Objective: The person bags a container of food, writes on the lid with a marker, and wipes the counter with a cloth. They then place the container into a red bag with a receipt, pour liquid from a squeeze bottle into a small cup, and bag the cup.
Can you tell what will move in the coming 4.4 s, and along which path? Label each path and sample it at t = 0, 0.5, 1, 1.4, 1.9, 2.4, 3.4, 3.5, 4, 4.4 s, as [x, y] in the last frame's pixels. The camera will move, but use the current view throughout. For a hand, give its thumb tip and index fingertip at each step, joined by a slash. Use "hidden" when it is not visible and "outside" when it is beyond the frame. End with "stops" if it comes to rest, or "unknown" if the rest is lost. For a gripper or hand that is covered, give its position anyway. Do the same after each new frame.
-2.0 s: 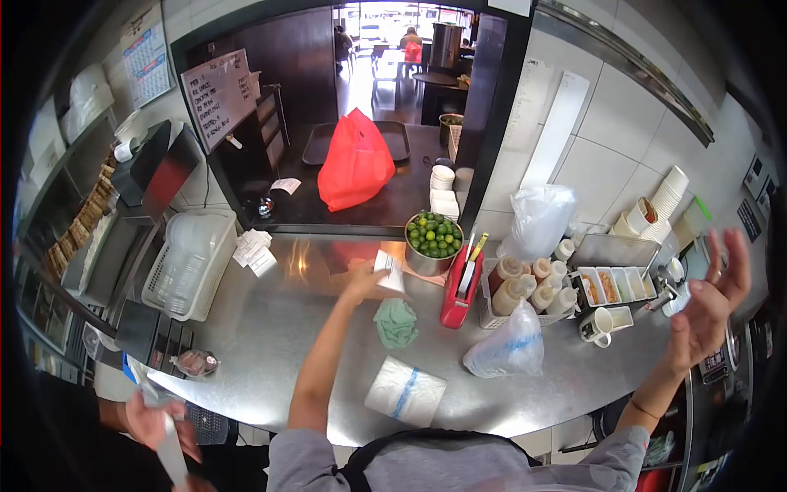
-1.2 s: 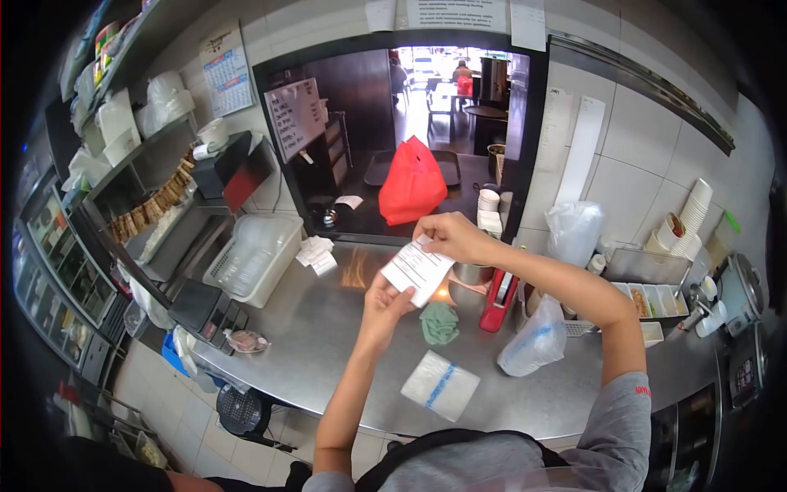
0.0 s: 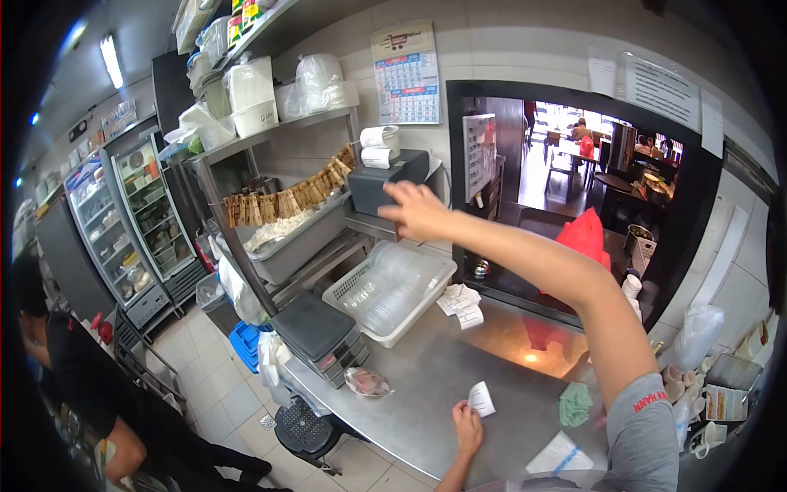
white paper receipt: [481, 399] [482, 398] [400, 372] [505, 344] [589, 306] [596, 283] [602, 297] [602, 297] [602, 297] hidden
printed order ticket: [379, 137] [369, 138] [349, 234] [441, 355] [486, 369] [501, 371] [734, 175] [736, 176] hidden hidden
printed order ticket: [378, 157] [369, 157] [368, 252] [466, 366] [499, 383] [510, 382] [622, 420] [623, 427] hidden hidden
left hand: [475, 411]/[472, 406] [479, 411]/[474, 406] [412, 375]/[410, 366] [443, 376]/[450, 374] [475, 391]/[475, 396] [484, 389]/[482, 392] [597, 425]/[591, 411] [595, 436]/[589, 423] outside/[660, 487] unknown
right hand: [404, 230]/[386, 212] [372, 154]/[375, 144] [391, 247]/[383, 243] [511, 337]/[507, 335] [593, 306]/[593, 306] [594, 295]/[600, 288] [737, 179]/[735, 168] [738, 177]/[737, 163] unknown

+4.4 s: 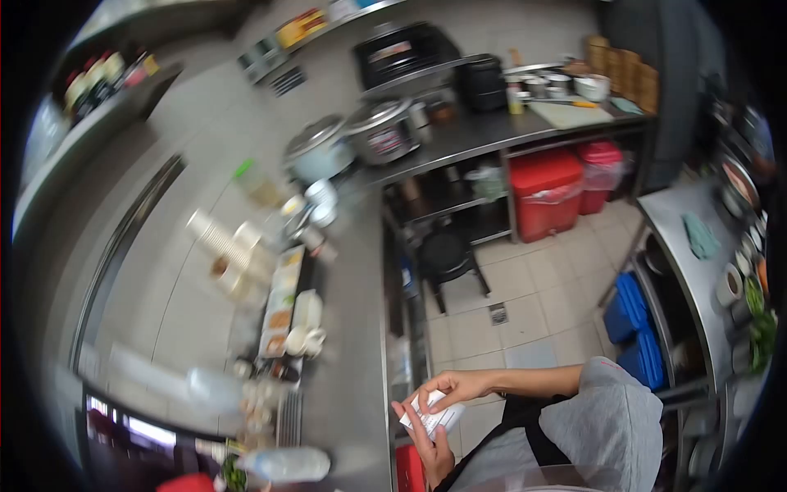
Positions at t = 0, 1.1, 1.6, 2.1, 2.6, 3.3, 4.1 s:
printed order ticket: [433, 415] [544, 114] [563, 81] [563, 6] outside hidden hidden
left hand: [437, 428]/[404, 406] [550, 122]/[540, 117] [557, 84]/[550, 80] [562, 86]/[563, 83] [561, 88]/[559, 84] [567, 103]/[569, 103] [623, 191]/[626, 194]
right hand: [431, 415]/[420, 416] [551, 136]/[548, 120] [564, 85]/[564, 79] [564, 13]/[562, 8] outside [563, 98]/[562, 96] [633, 261]/[633, 260]

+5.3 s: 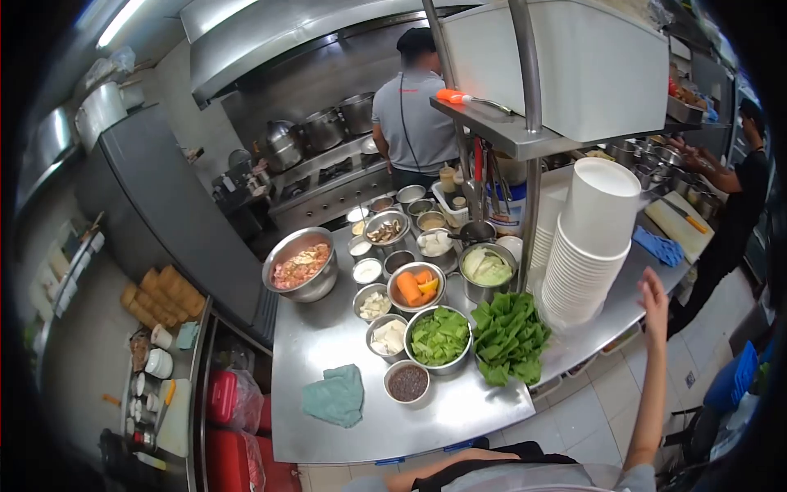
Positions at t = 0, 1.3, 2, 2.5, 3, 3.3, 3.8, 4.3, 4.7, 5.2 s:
white oval plate: hidden [560, 218] [668, 256] [379, 415] [327, 347] [320, 343] hidden hidden hidden hidden
left hand: [534, 469]/[542, 469] [626, 376]/[628, 372] [605, 442]/[610, 430] outside outside outside unknown
right hand: [645, 284]/[647, 270] [577, 209]/[581, 209] [683, 243]/[675, 232] [410, 400]/[401, 397] [330, 352]/[327, 351] [313, 359]/[312, 356] outside unknown

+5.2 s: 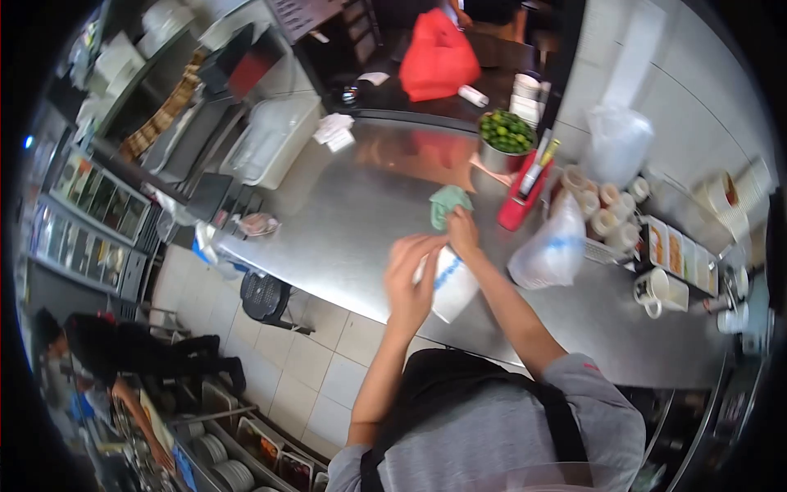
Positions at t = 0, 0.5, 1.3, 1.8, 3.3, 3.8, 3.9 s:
green wiping cloth: [449, 205] [460, 226] stops
clear plastic bag with blue stripe: hidden hidden [442, 288] [454, 250] [504, 315] [521, 329] [524, 343]
left hand: [434, 253]/[441, 246] [449, 228]/[452, 226] [450, 282]/[454, 258] [442, 225]/[442, 233] [501, 285]/[484, 295] [497, 283]/[479, 301] [499, 311]/[482, 325]
right hand: [451, 221]/[451, 220] [481, 287]/[479, 285] [511, 273]/[555, 270] [487, 310]/[492, 300] [517, 314]/[512, 306] [550, 312]/[537, 319] [555, 306]/[541, 319]

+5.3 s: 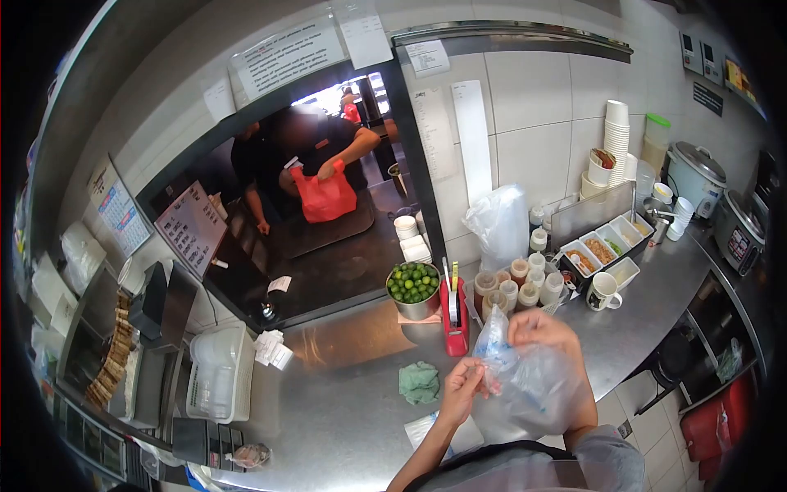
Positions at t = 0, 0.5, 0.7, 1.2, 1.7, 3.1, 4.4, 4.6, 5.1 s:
food container wrapped in clear plastic: [494, 344] [494, 344] [494, 344] [494, 344] [496, 367] [506, 357] stops
clear plastic bag with blue stripe: [526, 391] [545, 409] [548, 381] [518, 372] [505, 385] [517, 390] [509, 416] [498, 374] [493, 362]
left hand: [478, 367]/[484, 366] [496, 402]/[500, 405] [495, 374]/[496, 374] [475, 356]/[472, 357] [484, 369]/[477, 363] [430, 377]/[423, 372] [484, 364]/[482, 364] [482, 340]/[481, 334] [496, 371]/[476, 351]
right hand: [514, 342]/[514, 346] [572, 360]/[556, 373] [527, 324]/[524, 328] [502, 332]/[505, 327] [510, 358]/[509, 350] [543, 373]/[525, 385] [538, 373]/[539, 361] [524, 338]/[521, 327] [540, 333]/[537, 336]

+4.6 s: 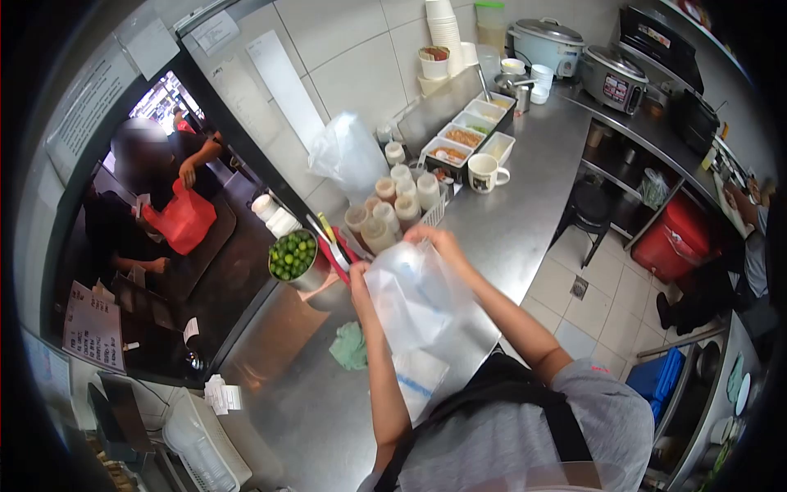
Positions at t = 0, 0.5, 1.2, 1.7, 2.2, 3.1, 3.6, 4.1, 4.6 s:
food container wrapped in clear plastic: [408, 278] [408, 272] [401, 293] [382, 280] stops
clear plastic bag with blue stripe: [417, 298] [405, 289] [399, 311] [378, 280] stops
small clear plastic cup: hidden hidden [411, 114] [397, 71] [440, 234] [460, 301] [453, 301] [447, 271] [448, 264]
squeeze bottle of orange sauce: hidden hidden hidden hidden hidden [478, 161] [476, 241] [475, 219] [478, 218]
left hand: [378, 274]/[373, 269] [410, 296]/[381, 287] [429, 300]/[396, 306] [421, 283]/[359, 313] [457, 238]/[418, 227] [475, 310]/[448, 288] [468, 307]/[449, 284] [460, 278]/[441, 256] [457, 270]/[438, 255]
right hand: [419, 250]/[409, 241] [434, 237]/[434, 242] [411, 113]/[409, 103] [403, 78]/[404, 67] [416, 169]/[400, 160] [493, 138]/[494, 123] [489, 210]/[488, 204] [473, 232]/[475, 200] [478, 231]/[459, 226]

